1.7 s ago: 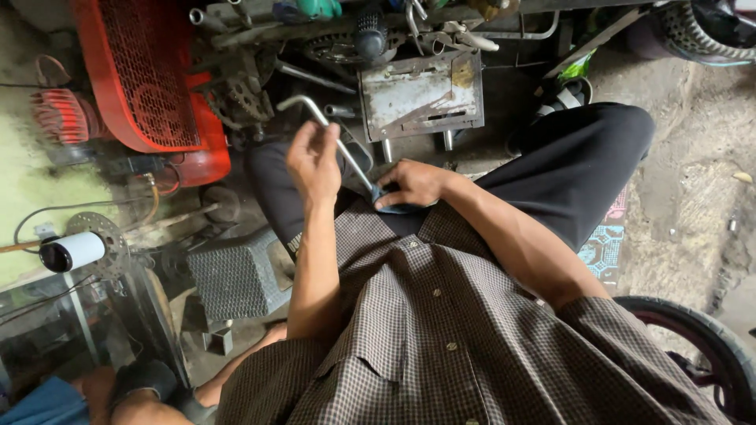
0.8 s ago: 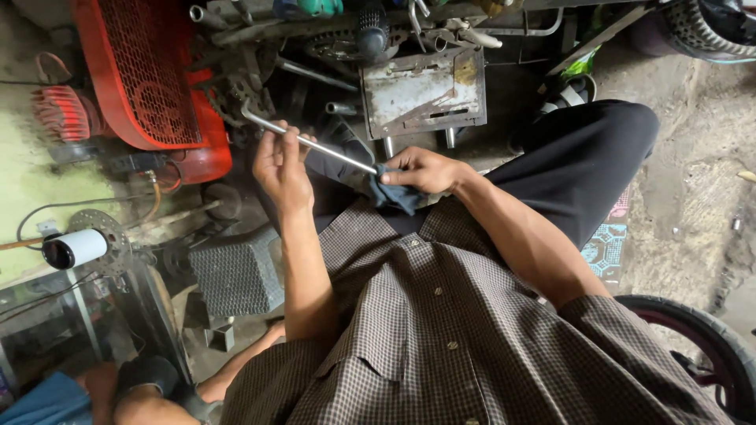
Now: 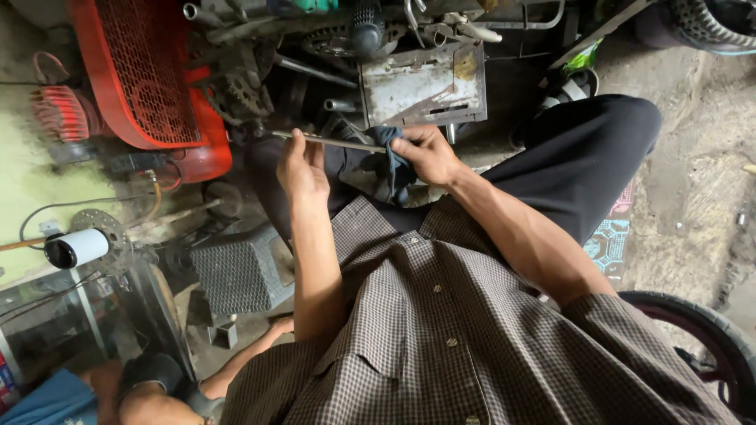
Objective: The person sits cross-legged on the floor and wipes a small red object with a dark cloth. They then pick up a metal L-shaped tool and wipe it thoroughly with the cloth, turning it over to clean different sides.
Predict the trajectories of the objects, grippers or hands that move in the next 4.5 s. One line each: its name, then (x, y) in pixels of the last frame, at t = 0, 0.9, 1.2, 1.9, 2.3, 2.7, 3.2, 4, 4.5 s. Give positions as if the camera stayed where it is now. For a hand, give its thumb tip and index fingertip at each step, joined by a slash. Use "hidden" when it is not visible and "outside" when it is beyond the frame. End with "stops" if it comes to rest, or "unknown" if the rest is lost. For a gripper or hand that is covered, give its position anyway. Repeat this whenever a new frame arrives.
metal L-shaped socket wrench: (344, 144) (342, 140) (357, 141) (408, 110) (417, 111) (428, 123) (437, 138) (411, 152) (374, 139)
dark blue cloth: (391, 165) (394, 189) (388, 197) (401, 159) (400, 164) (423, 124) (443, 111) (460, 136) (477, 110)
left hand: (295, 132)/(296, 129) (329, 115)/(323, 105) (357, 116)/(347, 106) (389, 183)/(393, 187) (395, 183)/(392, 187) (400, 187)/(397, 191) (412, 191)/(409, 204) (364, 185)/(369, 192) (332, 171)/(331, 162)
right hand: (393, 141)/(385, 145) (385, 178)/(366, 165) (382, 197)/(380, 195) (404, 151)/(389, 156) (401, 160)/(390, 156) (440, 102)/(427, 103) (473, 91)/(462, 86) (479, 134)/(470, 119) (510, 84)/(496, 75)

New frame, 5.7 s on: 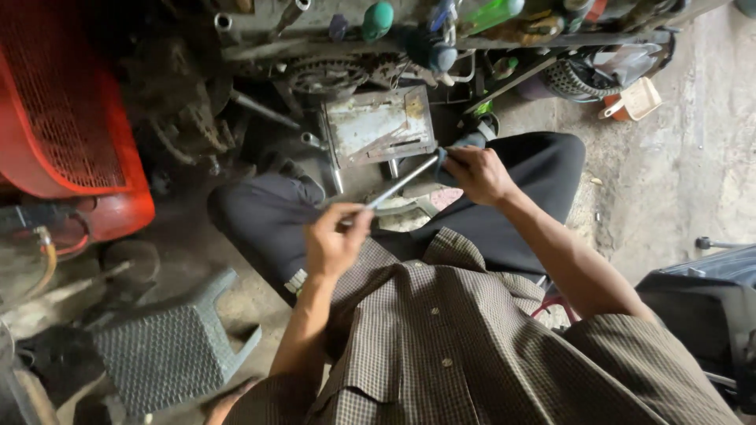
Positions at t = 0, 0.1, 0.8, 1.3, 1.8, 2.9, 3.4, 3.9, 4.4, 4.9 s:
metal L-shaped socket wrench: (404, 182) (416, 195) (377, 216) (326, 180) (374, 198) (372, 207) (322, 202) (292, 229) (303, 206) (367, 140)
dark blue cloth: (455, 161) (459, 151) (405, 222) (432, 192) (363, 174) (368, 180) (382, 190) (360, 230) (350, 233) (374, 196)
left hand: (366, 213)/(365, 209) (409, 226)/(402, 219) (355, 196)/(360, 198) (327, 199)/(331, 216) (369, 209)/(378, 238) (360, 231)/(368, 248) (264, 214)/(291, 208) (212, 198)/(248, 204) (231, 206)/(276, 211) (368, 222)/(357, 213)
right hand: (444, 166)/(445, 158) (428, 176)/(429, 169) (417, 222)/(417, 226) (470, 154)/(454, 165) (377, 162)/(372, 171) (381, 149)/(373, 156) (394, 169)/(382, 183) (377, 233)/(373, 229) (359, 227)/(356, 232) (377, 194)/(364, 194)

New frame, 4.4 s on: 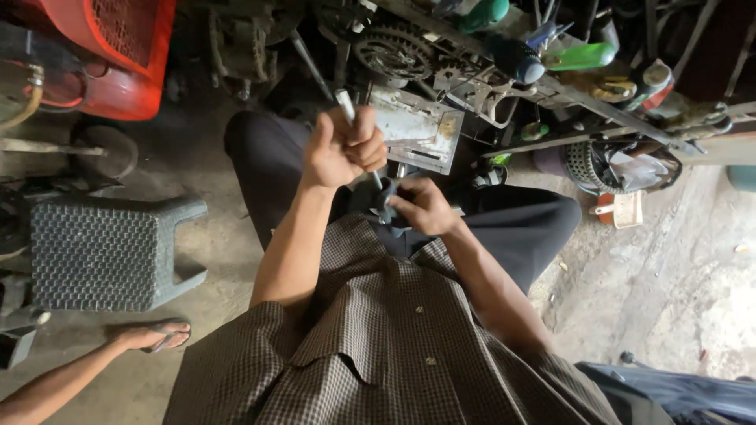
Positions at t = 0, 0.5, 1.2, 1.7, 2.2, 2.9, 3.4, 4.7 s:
metal L-shaped socket wrench: (364, 151) (446, 122) (452, 170) (456, 183) (445, 184) (367, 170) (398, 161) (456, 171)
dark blue cloth: (382, 199) (416, 178) (428, 174) (430, 170) (489, 171) (425, 186) (401, 191) (486, 151)
left hand: (321, 111)/(347, 141) (416, 195)/(409, 182) (423, 219)/(416, 211) (399, 198)/(395, 200) (362, 177)/(361, 176) (332, 104)/(335, 116) (408, 113)/(408, 115) (415, 193)/(413, 203)
right hand: (393, 198)/(387, 202) (421, 178)/(408, 172) (453, 154)/(434, 152) (487, 151)/(476, 161) (530, 150)/(512, 158) (464, 162)/(451, 174) (430, 194)/(406, 201) (490, 157)/(473, 151)

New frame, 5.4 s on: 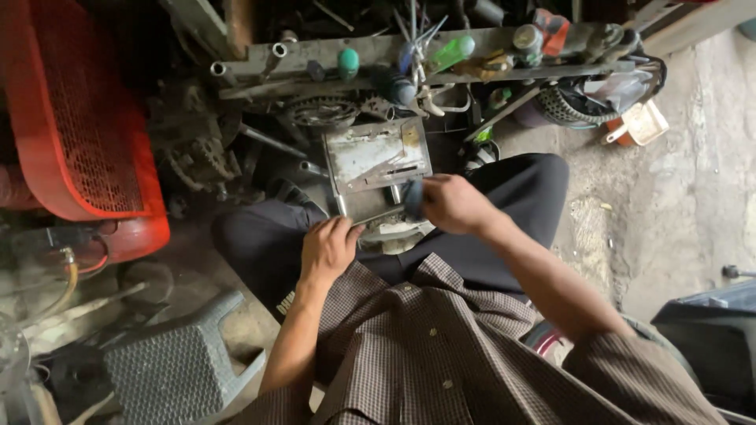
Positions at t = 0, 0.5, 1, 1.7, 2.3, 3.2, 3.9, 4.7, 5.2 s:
metal L-shaped socket wrench: (380, 216) (380, 204) (391, 201) (406, 214) (393, 212) (345, 211) (360, 214) (345, 203) (341, 205)
dark blue cloth: (412, 198) (411, 215) (432, 187) (398, 187) (379, 200) (372, 219) (360, 198) (359, 211) (355, 214)
left hand: (358, 224)/(346, 230) (349, 223)/(342, 229) (377, 230)/(379, 238) (394, 237)/(389, 262) (387, 241)/(386, 261) (343, 217)/(336, 195) (355, 225)/(356, 246) (344, 218)/(343, 240) (325, 209)/(326, 228)
right hand: (426, 199)/(423, 201) (426, 166)/(416, 169) (461, 154)/(453, 158) (423, 165)/(411, 155) (401, 176)/(381, 179) (377, 204)/(377, 219) (364, 222)/(363, 211) (356, 214)/(366, 220) (362, 207)/(372, 221)

